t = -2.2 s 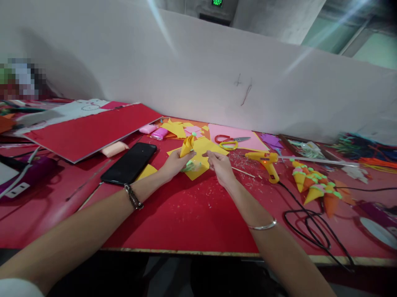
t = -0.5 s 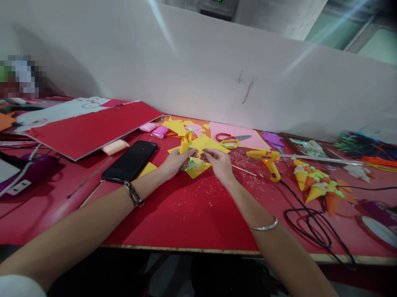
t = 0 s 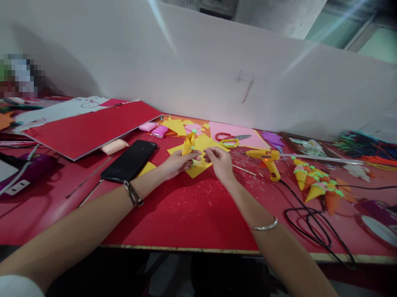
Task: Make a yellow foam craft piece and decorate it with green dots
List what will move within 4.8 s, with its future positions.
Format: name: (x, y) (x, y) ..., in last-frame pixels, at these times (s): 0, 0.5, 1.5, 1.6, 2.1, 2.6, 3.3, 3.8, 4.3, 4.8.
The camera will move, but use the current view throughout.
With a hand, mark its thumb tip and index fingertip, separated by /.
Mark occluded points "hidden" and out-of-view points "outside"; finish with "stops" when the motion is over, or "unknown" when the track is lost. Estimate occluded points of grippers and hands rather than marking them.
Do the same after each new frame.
yellow cone-shaped foam craft piece: (188, 144) (189, 144) (196, 149) (196, 149) (195, 150) (196, 151) (196, 152) (197, 152) (179, 137) (181, 141)
left hand: (199, 154)/(200, 154) (199, 152)/(194, 156) (207, 160)/(198, 164) (206, 160)/(198, 163) (206, 161)/(199, 164) (207, 164)/(197, 169) (208, 167)/(201, 169) (207, 167)/(201, 169) (194, 145)/(189, 152) (192, 147)/(190, 152)
right hand: (207, 150)/(205, 152) (207, 150)/(204, 147) (208, 151)/(201, 146) (209, 150)/(202, 145) (203, 152)/(200, 150) (202, 154)/(204, 148) (200, 156)/(202, 146) (201, 154)/(197, 148) (211, 151)/(208, 152) (200, 160)/(198, 157)

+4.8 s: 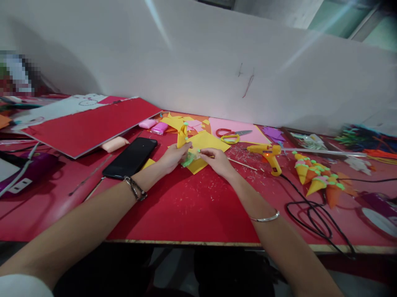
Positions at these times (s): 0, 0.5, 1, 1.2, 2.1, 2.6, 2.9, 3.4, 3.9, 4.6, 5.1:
yellow cone-shaped foam craft piece: (182, 137) (183, 138) (183, 138) (184, 138) (192, 141) (192, 139) (192, 139) (195, 143) stops
left hand: (193, 143)/(191, 149) (194, 142)/(192, 148) (194, 142)/(193, 149) (195, 143)/(197, 147) (200, 146)/(195, 156) (197, 143)/(198, 155) (197, 142)/(196, 154) (187, 134)/(199, 153) (189, 137)/(196, 155) (189, 137)/(195, 156) (193, 141)/(196, 157)
right hand: (201, 156)/(198, 153) (200, 155)/(200, 152) (209, 146)/(208, 143) (206, 147)/(202, 145) (199, 152)/(200, 149) (203, 149)/(199, 145) (206, 146)/(205, 145) (208, 145)/(207, 142) (212, 143)/(211, 141) stops

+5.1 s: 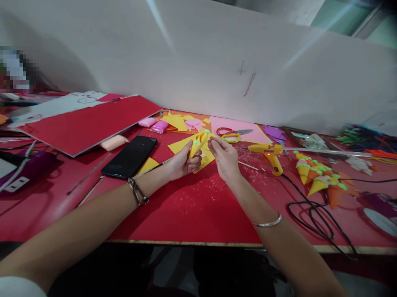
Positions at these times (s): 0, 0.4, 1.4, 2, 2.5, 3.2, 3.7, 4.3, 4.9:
yellow cone-shaped foam craft piece: (198, 143) (197, 143) (198, 145) (199, 145) (186, 138) (189, 140) (191, 142) stops
left hand: (193, 140)/(197, 156) (193, 140)/(197, 155) (194, 143)/(198, 157) (195, 142)/(199, 158) (181, 134)/(188, 149) (187, 138)/(188, 151) unknown
right hand: (213, 142)/(213, 138) (212, 142)/(210, 139) (204, 147)/(207, 144) (204, 147)/(210, 144) (214, 148)/(211, 148) (206, 156)/(201, 159) (200, 165)/(197, 162) (202, 160)/(200, 160) (209, 147)/(211, 146)

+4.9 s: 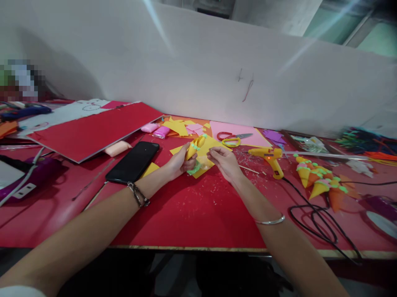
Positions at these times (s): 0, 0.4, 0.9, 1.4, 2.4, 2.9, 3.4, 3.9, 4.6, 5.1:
yellow cone-shaped foam craft piece: (194, 148) (193, 147) (193, 147) (194, 147) (195, 147) (196, 150) (200, 155) stops
left hand: (191, 144)/(193, 159) (191, 143)/(192, 157) (191, 142)/(192, 158) (190, 142)/(194, 158) (201, 156)/(200, 165) (206, 158)/(206, 166) (211, 166)/(207, 172) (210, 168)/(207, 171) (206, 173)/(208, 174) (210, 173)/(207, 175)
right hand: (211, 152)/(212, 150) (212, 150)/(213, 146) (210, 150)/(212, 151) (210, 151)/(207, 149) (212, 149)/(210, 146) (213, 148)/(210, 145) (206, 152)/(204, 149) (206, 153)/(202, 149) (204, 154)/(203, 147) (205, 154)/(205, 147)

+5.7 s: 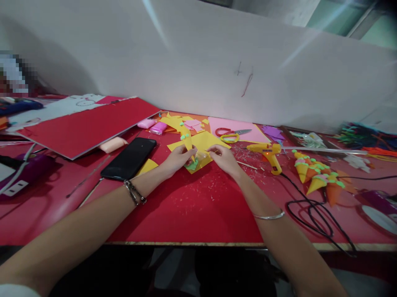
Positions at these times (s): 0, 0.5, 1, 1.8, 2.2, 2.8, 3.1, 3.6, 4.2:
yellow cone-shaped foam craft piece: (187, 140) (190, 141) (191, 141) (195, 144) stops
left hand: (199, 150)/(196, 153) (199, 151)/(197, 155) (200, 154)/(198, 158) (202, 158)/(197, 162) (201, 156)/(199, 153) (202, 157)/(200, 153) (201, 152)/(197, 161) (205, 156)/(198, 165) (203, 156)/(198, 167)
right hand: (210, 153)/(207, 152) (204, 160)/(202, 165) (198, 168)/(196, 169) (214, 145)/(212, 148) (209, 147)/(208, 149) (209, 146)/(205, 150) (207, 147)/(205, 146) (205, 150)/(203, 147) (209, 145)/(206, 146)

